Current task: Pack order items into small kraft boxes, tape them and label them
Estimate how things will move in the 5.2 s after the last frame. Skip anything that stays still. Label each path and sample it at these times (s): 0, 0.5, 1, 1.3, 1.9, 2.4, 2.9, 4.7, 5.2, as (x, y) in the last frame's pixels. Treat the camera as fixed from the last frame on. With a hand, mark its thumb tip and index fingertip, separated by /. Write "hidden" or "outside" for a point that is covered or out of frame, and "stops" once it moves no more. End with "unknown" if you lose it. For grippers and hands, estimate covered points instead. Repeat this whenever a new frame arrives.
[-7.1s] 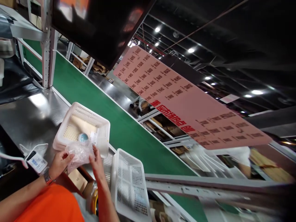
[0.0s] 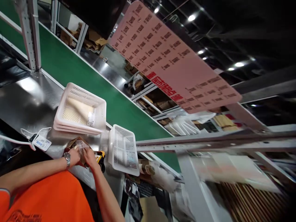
clear bubble wrap pouch: (81, 148) (84, 156) (82, 152) (81, 149) hidden hidden hidden hidden hidden
small kraft box: (75, 149) (81, 151) (81, 151) (81, 151) (80, 151) (79, 150) (79, 150) (77, 154) (79, 159)
yellow tape dispenser: (99, 160) (99, 160) (99, 160) (99, 160) (99, 160) (99, 160) (99, 160) (86, 161) (92, 173)
left hand: (79, 158)/(79, 158) (83, 161)/(86, 151) unknown
right hand: (84, 150)/(81, 151) (91, 159)/(92, 158) (85, 153)/(86, 149) (85, 153)/(86, 149) (88, 154)/(87, 150) (76, 157)/(85, 147) (78, 159)/(82, 149) (85, 167)/(86, 161) unknown

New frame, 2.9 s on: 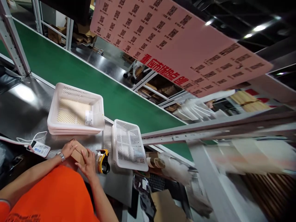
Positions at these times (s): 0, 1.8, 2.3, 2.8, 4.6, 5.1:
small kraft box: (80, 153) (78, 157) (80, 162) (85, 163) (84, 153) (82, 153)
yellow tape dispenser: (103, 162) (87, 164) (95, 176) (103, 189) (108, 169) (108, 169)
white shipping label: (89, 118) (89, 118) (89, 118) (89, 118) (88, 123) (82, 125)
left hand: (77, 145)/(76, 140) (77, 140)/(73, 146) (76, 159)/(83, 146) (80, 164)/(86, 153) (80, 152)/(78, 154) (77, 159)/(73, 159)
right hand: (78, 163)/(83, 151) (85, 171)/(87, 163) unknown

